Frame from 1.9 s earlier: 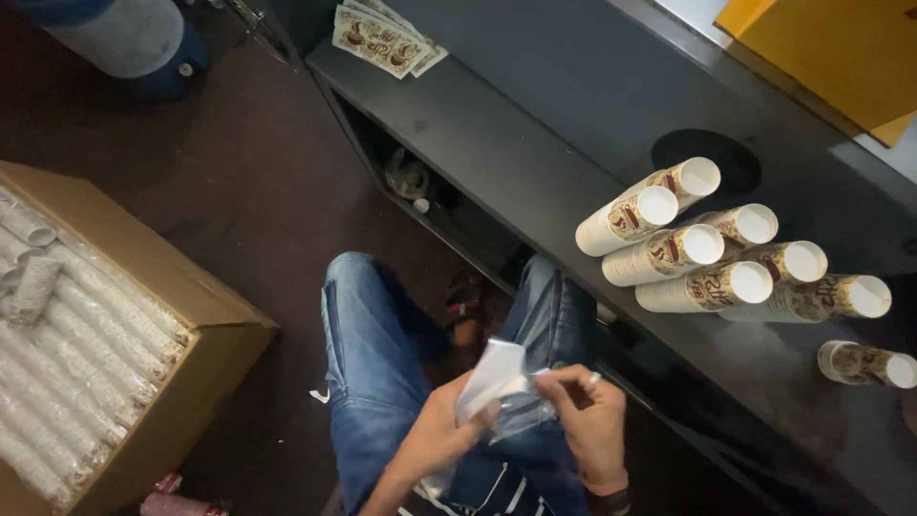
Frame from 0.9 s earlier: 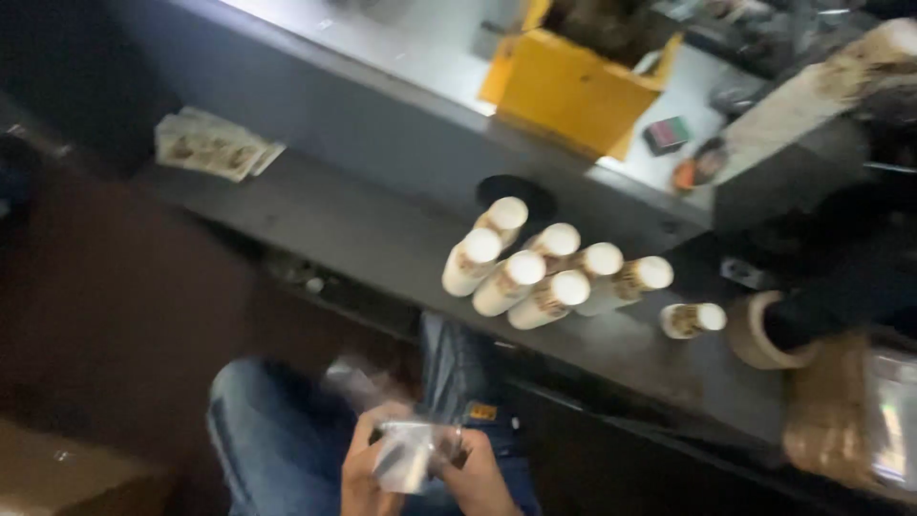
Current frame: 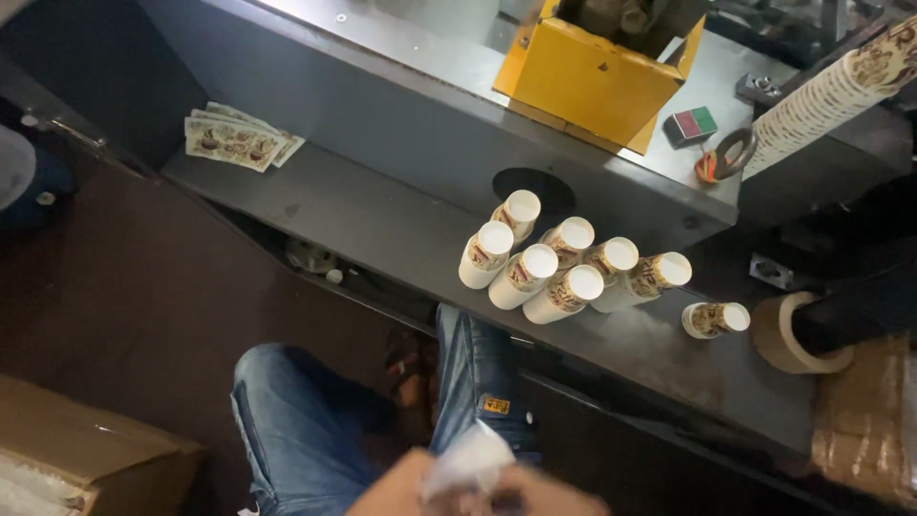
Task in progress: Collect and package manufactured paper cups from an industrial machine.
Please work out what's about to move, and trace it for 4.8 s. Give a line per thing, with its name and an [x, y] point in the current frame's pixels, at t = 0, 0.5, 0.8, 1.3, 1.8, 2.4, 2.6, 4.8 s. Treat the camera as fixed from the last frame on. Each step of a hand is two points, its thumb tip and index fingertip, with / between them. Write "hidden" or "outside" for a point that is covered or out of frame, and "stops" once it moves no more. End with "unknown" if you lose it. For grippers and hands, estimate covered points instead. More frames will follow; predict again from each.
bundle of clear plastic sleeves: [467, 462] [496, 321] [472, 385] [400, 434] [352, 477] [258, 511] [279, 464] [350, 441]
clear plastic sleeve: [403, 439] [547, 334] [518, 426] [409, 502] outside outside outside hidden
clear plastic sleeve: hidden hidden hidden hidden hidden hidden [357, 443] [406, 474]
stack of paper cups: [563, 294] [566, 299] [528, 394] [443, 466] outside outside outside hidden
left hand: [449, 501]/[444, 500] [542, 297]/[542, 294] [503, 363]/[508, 365] [427, 470]/[425, 462] [367, 505]/[379, 472] [219, 487]/[222, 481] [242, 464]/[276, 430] [420, 496]/[421, 495]
right hand: [488, 497]/[484, 488] [603, 293]/[613, 285] [548, 348]/[552, 335] [467, 442]/[448, 444] [405, 476]/[394, 453] outside/[325, 488] [405, 450]/[403, 444] [425, 424]/[419, 429]

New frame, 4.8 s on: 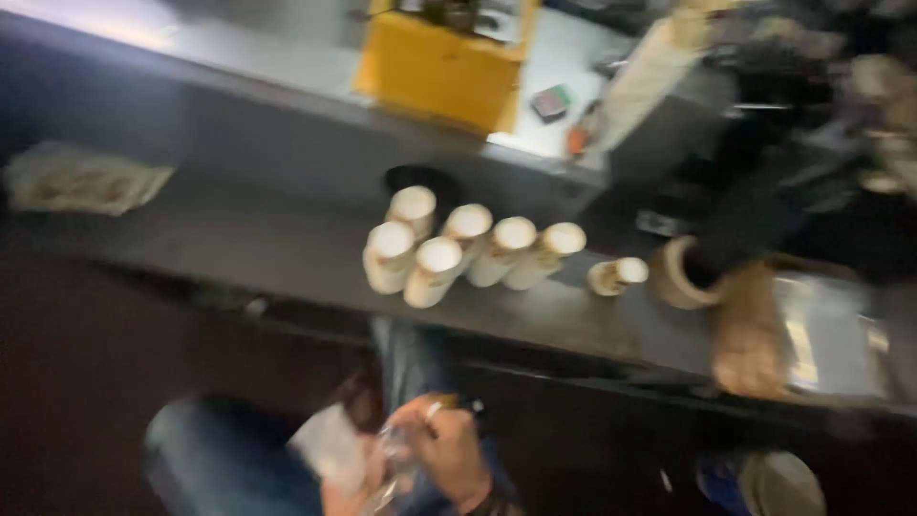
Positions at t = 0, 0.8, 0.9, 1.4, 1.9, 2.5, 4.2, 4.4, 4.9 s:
bundle of clear plastic sleeves: [332, 447] [362, 438] [373, 440] [388, 432] [434, 467] [389, 321] outside outside [398, 449]
clear plastic sleeve: [394, 466] [415, 444] [429, 436] [430, 448] outside [401, 245] hidden hidden hidden
stack of paper cups: [431, 271] [431, 271] [431, 271] [431, 271] [431, 271] [458, 287] hidden hidden hidden
left hand: [412, 485]/[414, 484] [396, 432]/[405, 426] [400, 432]/[407, 425] [409, 443]/[409, 439] [443, 481]/[441, 474] [418, 295]/[420, 292] outside outside/[240, 488] [419, 451]/[423, 461]
right hand: [404, 413]/[399, 419] [434, 395]/[427, 405] [452, 383]/[437, 405] [456, 395]/[448, 423] [452, 493]/[460, 498] [486, 285]/[485, 265] [482, 272]/[567, 240] [474, 273]/[563, 244] [416, 419]/[431, 373]

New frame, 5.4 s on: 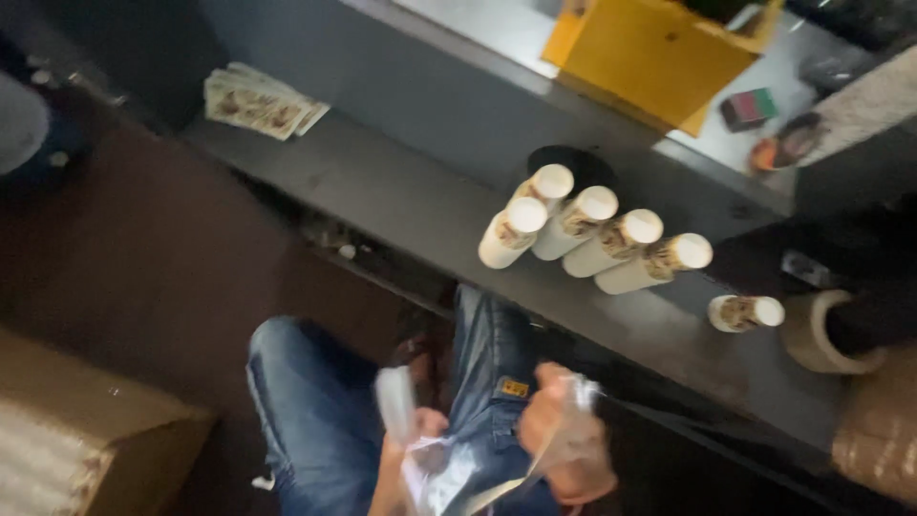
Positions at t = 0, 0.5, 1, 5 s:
bundle of clear plastic sleeves: [400, 413] [391, 416] [378, 453] [264, 343]
clear plastic sleeve: [509, 466] [443, 437] [474, 468] hidden
left hand: [433, 429]/[443, 426] [416, 438]/[423, 424] [455, 475]/[454, 473] [299, 345]/[326, 310]
right hand: [551, 387]/[535, 401] [476, 397]/[470, 415] [466, 462]/[455, 455] unknown

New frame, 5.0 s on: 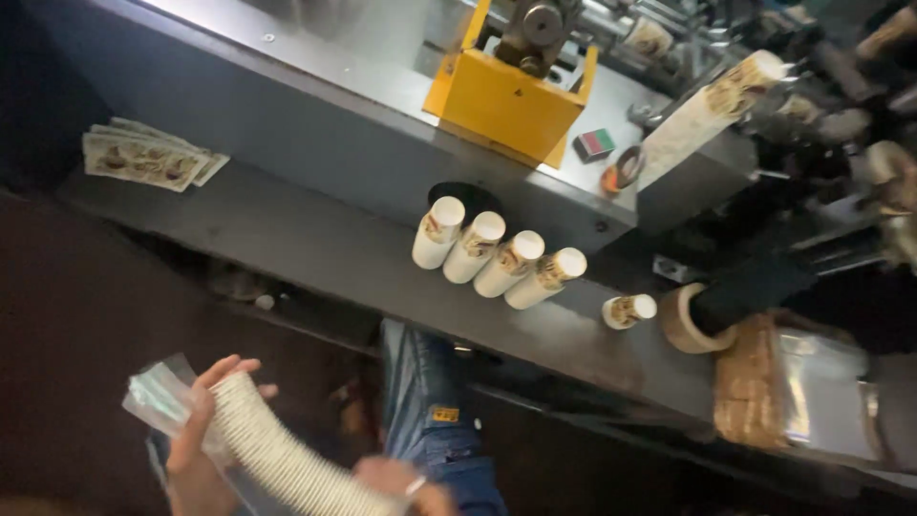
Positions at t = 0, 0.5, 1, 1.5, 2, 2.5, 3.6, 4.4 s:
bundle of clear plastic sleeves: [169, 406] [426, 438] [444, 448] stops
long stack of paper cups: [294, 462] [556, 387] [668, 270] [633, 262] [662, 267] [728, 277] [628, 311] [604, 315]
left hand: [212, 399]/[240, 360] [423, 424]/[462, 437] [469, 448]/[477, 449] stops

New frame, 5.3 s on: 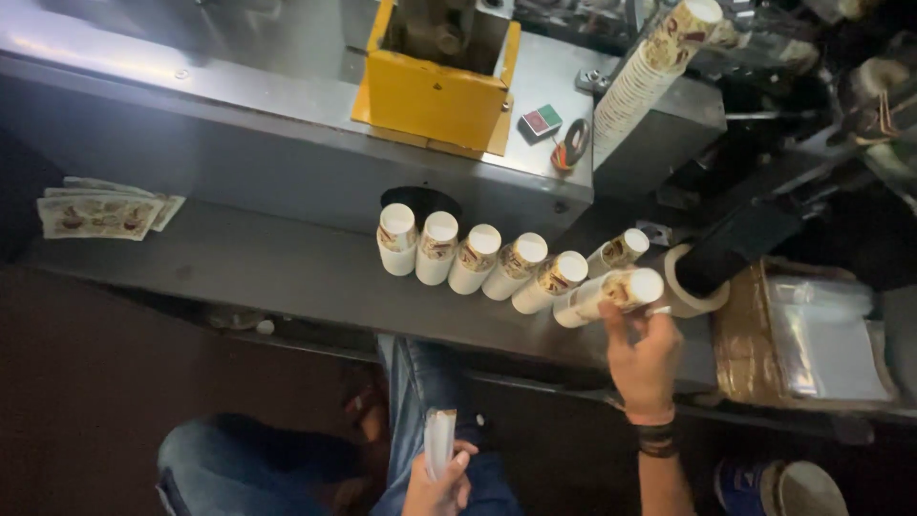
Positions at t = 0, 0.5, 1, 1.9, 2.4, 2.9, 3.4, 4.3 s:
bundle of clear plastic sleeves: [440, 444] [442, 452] [442, 455] [438, 456] [421, 477] [368, 462] [427, 470] [519, 401]
clear plastic sleeve: hidden hidden hidden [465, 426] [459, 437] [420, 478] [371, 459] [583, 340]
long stack of paper cups: [608, 297] [591, 308] [591, 308] [591, 308] [591, 308] [591, 308] [591, 308] [586, 348]
left hand: [466, 458]/[473, 454] [468, 456]/[475, 453] [466, 457]/[475, 455] [459, 458]/[468, 469] [451, 505]/[450, 483] [411, 453]/[417, 448] [440, 480]/[442, 475] [543, 362]/[544, 362]
right hand: [603, 305]/[626, 283] [591, 334]/[625, 319] [593, 333]/[637, 300] [480, 431]/[507, 379] [481, 401]/[477, 399] [428, 434]/[415, 429] [446, 487]/[449, 496] [581, 342]/[582, 329]

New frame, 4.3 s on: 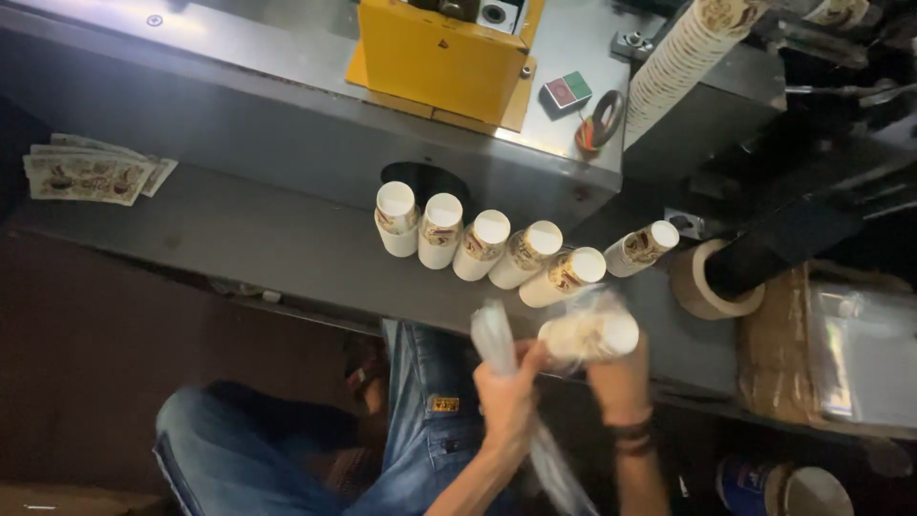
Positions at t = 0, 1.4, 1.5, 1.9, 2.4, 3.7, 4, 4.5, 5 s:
bundle of clear plastic sleeves: [513, 387] outside outside [372, 460] [360, 457] [472, 511] [494, 364] [491, 367] [488, 347]
clear plastic sleeve: hidden hidden hidden [402, 442] [408, 445] [371, 508] [558, 379] [476, 350] [459, 309]
stack of paper cups: [562, 278] [562, 278] [562, 278] [562, 278] [562, 278] [562, 278] [562, 278] [544, 327] [546, 321]
right hand: [582, 329]/[584, 316] [368, 449]/[361, 438] [345, 492]/[339, 462] [390, 447]/[404, 468] [412, 406]/[407, 412] [466, 509]/[460, 495] [589, 323]/[581, 323] [592, 294]/[588, 284] [588, 324]/[571, 305]

